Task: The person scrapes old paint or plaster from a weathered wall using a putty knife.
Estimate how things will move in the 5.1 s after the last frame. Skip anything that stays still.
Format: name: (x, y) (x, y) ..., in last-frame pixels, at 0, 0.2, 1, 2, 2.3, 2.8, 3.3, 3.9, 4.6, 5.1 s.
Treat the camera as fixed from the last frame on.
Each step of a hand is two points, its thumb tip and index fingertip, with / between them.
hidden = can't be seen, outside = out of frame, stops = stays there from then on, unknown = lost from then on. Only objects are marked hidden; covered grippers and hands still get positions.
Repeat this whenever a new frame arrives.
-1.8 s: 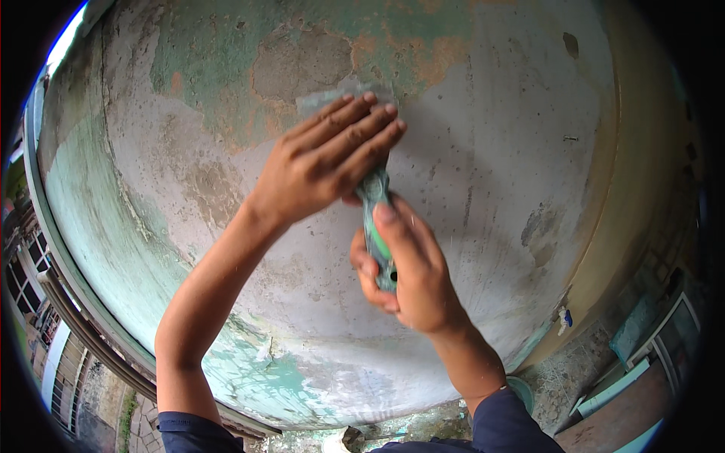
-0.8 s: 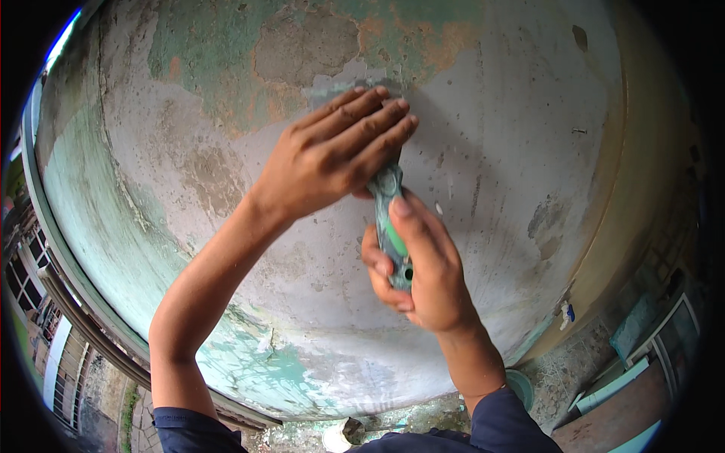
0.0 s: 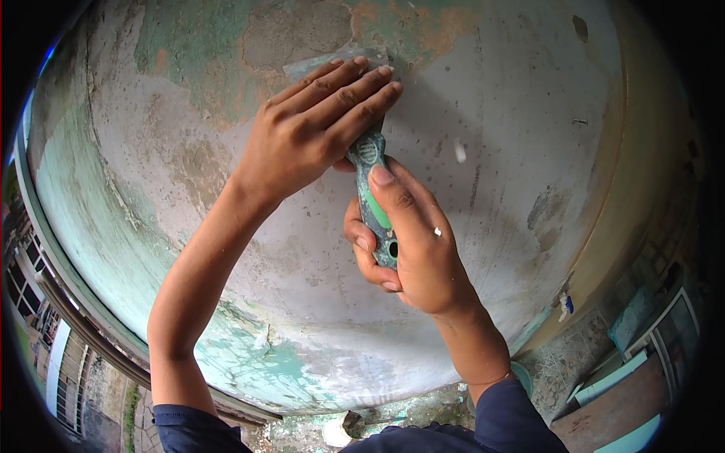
putty knife with green handle: (366, 148) (371, 171) (358, 128) (353, 169) (353, 140) (350, 144) (353, 102) (346, 110) stops
left hand: (370, 121)/(398, 90) (372, 135)/(401, 107) (364, 102)/(394, 73) (357, 128)/(384, 104) (350, 107)/(385, 74) (352, 115)/(384, 85) (346, 84)/(384, 47) (351, 90)/(382, 58) (349, 69)/(388, 35) (349, 85)/(386, 53)
right hand: (384, 170)/(341, 186) (386, 181)/(341, 193) (376, 147)/(331, 165) (366, 177)/(321, 185) (367, 147)/(320, 163) (364, 153)/(313, 163) (379, 111)/(332, 142) (357, 118)/(308, 131) (374, 100)/(329, 134) (365, 120)/(328, 142)

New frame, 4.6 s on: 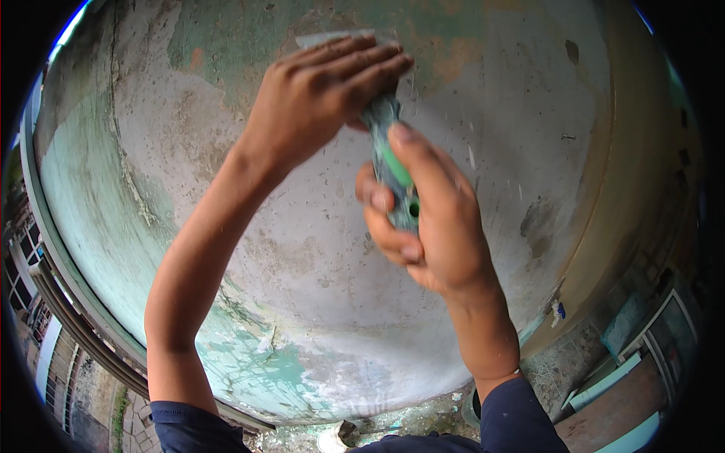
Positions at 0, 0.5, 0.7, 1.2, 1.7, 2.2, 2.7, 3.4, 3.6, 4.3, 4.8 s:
putty knife with green handle: (381, 114) (377, 119) (380, 123) (375, 102) (361, 80) (380, 102) (474, 332) (455, 323) (455, 332) (465, 386) (526, 341)
left hand: (375, 85)/(412, 58) (373, 100)/(408, 73) (373, 93)/(409, 66) (367, 75)/(405, 50) (356, 68)/(393, 38) (373, 80)/(407, 52) (365, 396)/(371, 374) (343, 387)/(348, 383) (334, 380)/(338, 375) (470, 383)/(464, 398) (436, 340)/(437, 326)
right hand: (409, 115)/(365, 141) (397, 131)/(360, 148) (401, 126)/(362, 147) (405, 107)/(373, 134) (379, 93)/(355, 119) (402, 113)/(366, 137) (457, 354)/(471, 340) (435, 341)/(448, 339) (435, 343)/(444, 344) (470, 415)/(473, 402) (530, 376)/(535, 341)

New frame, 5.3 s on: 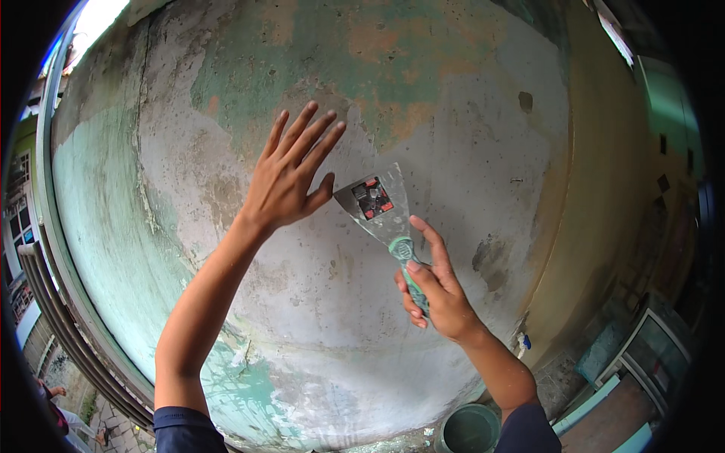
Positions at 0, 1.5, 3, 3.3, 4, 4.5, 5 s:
putty knife with green handle: (394, 238) (356, 211) (357, 212) (353, 195) (365, 202) (371, 203) (352, 198)
left hand: (321, 175)/(344, 125) (345, 185)/(371, 160) (343, 191)/(370, 173) (343, 172)/(370, 153) (352, 177)/(382, 157) (355, 178)/(385, 157) (345, 181)/(374, 159)
right hand: (412, 267)/(414, 224) (365, 231)/(351, 207) (359, 226)/(342, 208) (358, 202)/(343, 188) (372, 209)/(357, 191) (382, 210)/(363, 195) (355, 208)/(342, 194)

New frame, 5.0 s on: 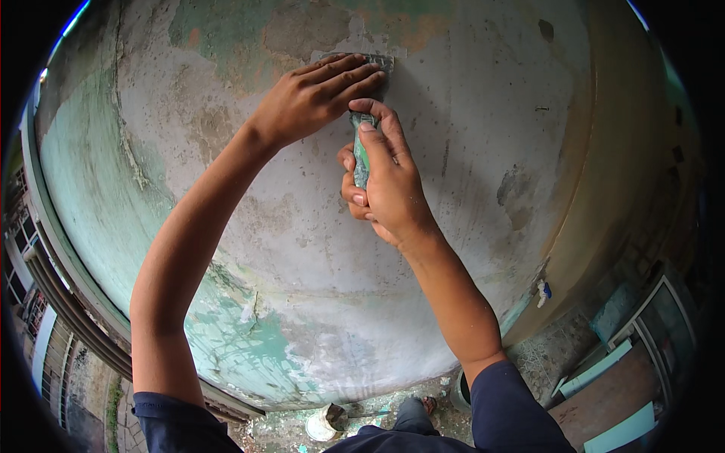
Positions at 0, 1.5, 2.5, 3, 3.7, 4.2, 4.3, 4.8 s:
putty knife with green handle: (364, 118) (373, 93) (371, 104) (359, 101) (362, 103) (350, 87) (359, 90) (359, 81)
left hand: (354, 102)/(387, 75) (357, 80)/(390, 53) (350, 85)/(382, 57) (345, 82)/(377, 53) (346, 79)/(376, 51) (341, 74)/(371, 43) (343, 75)/(373, 45) (341, 66)/(373, 37)
right hand: (367, 125)/(351, 111) (380, 99)/(360, 85) (377, 103)/(358, 96) (365, 105)/(345, 92) (365, 105)/(347, 91) (356, 93)/(338, 77) (363, 95)/(346, 80) (361, 85)/(343, 75)

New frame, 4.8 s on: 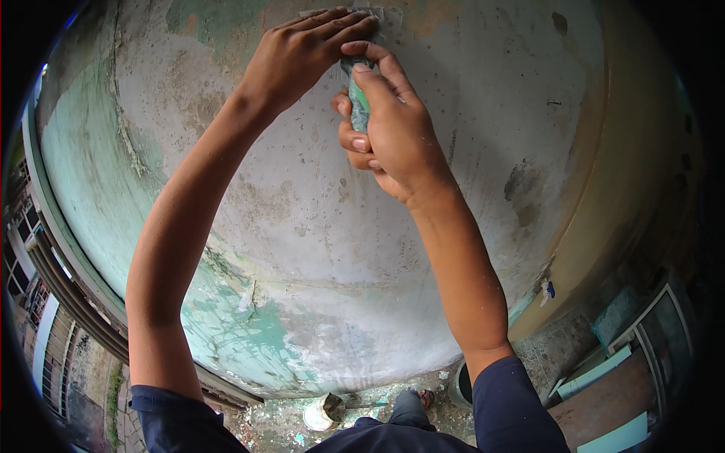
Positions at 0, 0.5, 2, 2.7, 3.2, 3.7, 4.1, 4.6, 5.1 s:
putty knife with green handle: (357, 66) (350, 60) (361, 63) (355, 74) (392, 165) (392, 362) (402, 201) (375, 127) (372, 118)
left hand: (340, 51)/(373, 21) (340, 46)/(374, 17) (344, 46)/(375, 17) (340, 50)/(369, 19) (376, 149)/(416, 113) (336, 382)/(331, 368) (352, 372)/(353, 361) (347, 364)/(351, 357) (368, 271)/(324, 207)
right hand: (357, 69)/(339, 59) (352, 66)/(335, 55) (363, 63)/(344, 54) (354, 72)/(340, 61) (407, 190)/(394, 168) (396, 382)/(401, 355) (422, 234)/(408, 212) (381, 148)/(365, 130) (373, 144)/(357, 126)

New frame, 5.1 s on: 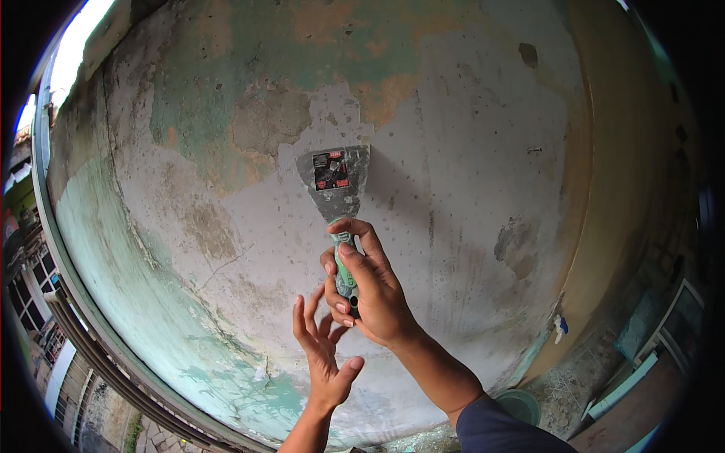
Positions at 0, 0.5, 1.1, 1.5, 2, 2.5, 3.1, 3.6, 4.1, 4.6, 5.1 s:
putty knife with green handle: (342, 222) (340, 209) (356, 206) (357, 207) (352, 201) (351, 175) (353, 185) (338, 190) (345, 207) (348, 174) (361, 192)
left hand: (352, 357)/(314, 298) (364, 311)/(345, 268) (395, 312)/(373, 277) (395, 311)/(373, 278) (391, 308)/(369, 272) (402, 285)/(375, 251) (396, 285)/(370, 249) (382, 304)/(353, 261) (387, 316)/(358, 273) (386, 288)/(356, 246) (407, 304)/(375, 263)
right hand: (345, 248)/(331, 230) (349, 232)/(339, 225) (365, 230)/(359, 218) (367, 228)/(353, 217) (361, 221)/(348, 211) (364, 198)/(355, 184) (363, 199)/(351, 185) (346, 214)/(336, 200) (350, 223)/(343, 207) (355, 200)/(348, 185) (370, 212)/(361, 201)

